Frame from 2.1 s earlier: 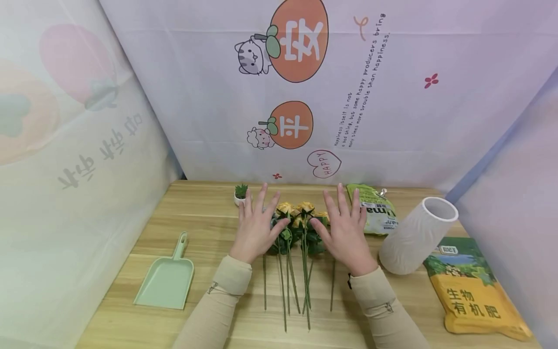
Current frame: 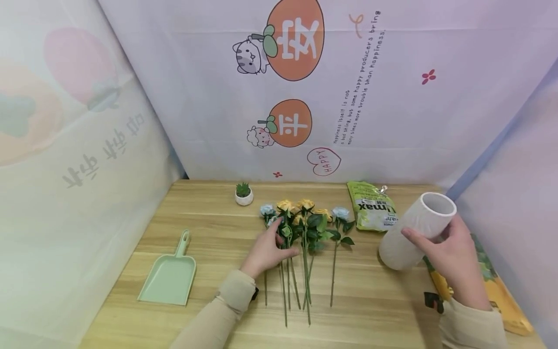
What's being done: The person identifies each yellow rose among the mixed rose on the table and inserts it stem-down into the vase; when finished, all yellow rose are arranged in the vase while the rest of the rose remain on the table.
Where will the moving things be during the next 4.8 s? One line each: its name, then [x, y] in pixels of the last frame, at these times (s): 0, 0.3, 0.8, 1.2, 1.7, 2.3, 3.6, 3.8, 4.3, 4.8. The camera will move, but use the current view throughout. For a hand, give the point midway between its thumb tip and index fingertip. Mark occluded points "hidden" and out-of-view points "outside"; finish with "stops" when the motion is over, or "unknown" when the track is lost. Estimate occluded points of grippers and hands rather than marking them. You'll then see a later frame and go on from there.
yellow rose: [289, 240] [290, 239] [291, 232] [293, 200] [339, 127] [431, 119] [450, 194] [444, 201] stops
left hand: [295, 233] [294, 236] [295, 228] [299, 194] [352, 128] [441, 115] [440, 184] [440, 186] [415, 183] [348, 183]

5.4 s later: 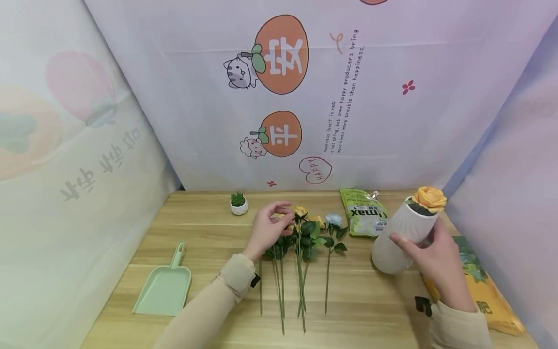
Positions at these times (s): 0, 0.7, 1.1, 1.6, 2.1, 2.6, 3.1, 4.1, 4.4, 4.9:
yellow rose: [299, 252] [301, 252] [301, 251] [302, 252] [300, 251] [298, 249] [299, 245] [309, 244] [311, 244] [312, 228]
left hand: [298, 210] [308, 240] [314, 247] [314, 251] [312, 253] [311, 249] [309, 235] [314, 240] [316, 240] [321, 226]

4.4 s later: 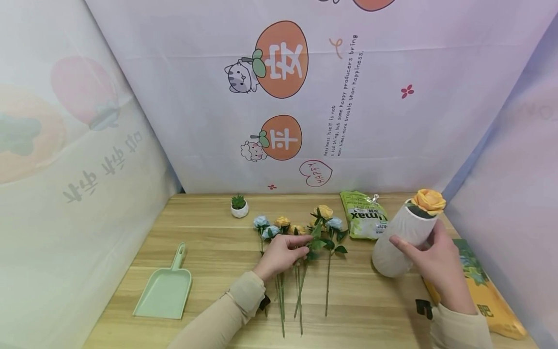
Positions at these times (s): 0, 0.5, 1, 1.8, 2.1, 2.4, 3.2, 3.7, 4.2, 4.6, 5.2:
yellow rose: [310, 246] [312, 230] [328, 174] [386, 136] [391, 136] [394, 145] [403, 165] [408, 177] [408, 179] [405, 183] [404, 183]
left hand: [316, 243] [321, 229] [339, 171] [400, 135] [406, 136] [408, 143] [418, 167] [419, 190] [415, 197] [410, 198] [407, 200]

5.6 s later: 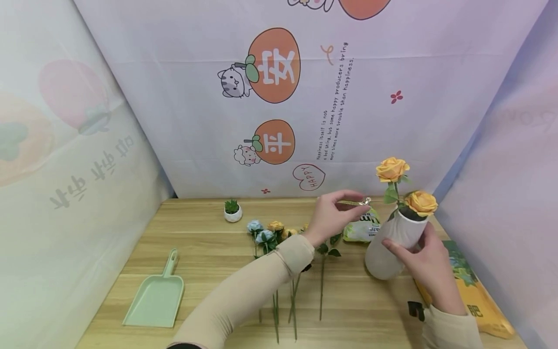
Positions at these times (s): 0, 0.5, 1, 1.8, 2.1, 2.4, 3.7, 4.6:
yellow rose: [276, 236] [276, 236] [276, 236] [276, 236] [276, 236] [276, 236] [286, 261] [285, 256]
light blue rose: [267, 245] [267, 245] [267, 245] [272, 273] stops
left hand: [372, 204] [323, 214] [295, 242] [286, 259] [286, 261] [284, 260] [288, 266] [289, 256]

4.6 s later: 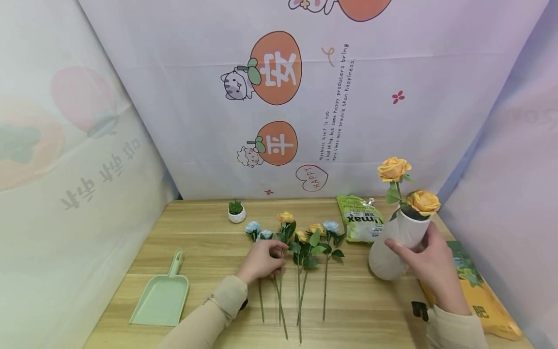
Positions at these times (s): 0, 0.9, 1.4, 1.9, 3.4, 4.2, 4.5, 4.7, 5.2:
yellow rose: [283, 252] [294, 208] [313, 186] [358, 161] [401, 161] [394, 184] [391, 188] [391, 187] [396, 193]
left hand: [292, 256] [302, 210] [322, 188] [369, 169] [413, 172] [408, 203] [410, 212] [410, 214] [403, 215]

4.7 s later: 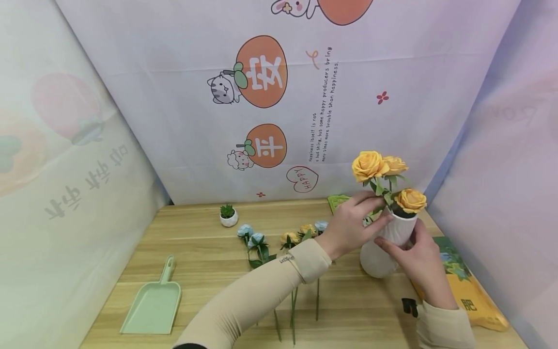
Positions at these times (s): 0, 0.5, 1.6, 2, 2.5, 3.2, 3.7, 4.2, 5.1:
yellow rose: [290, 242] [290, 242] [290, 242] [290, 242] [290, 242] [290, 242] [293, 274] [296, 274] [288, 271]
left hand: [396, 212] [390, 213] [378, 220] [356, 222] [320, 237] [299, 254] [301, 266] [305, 269] [299, 265]

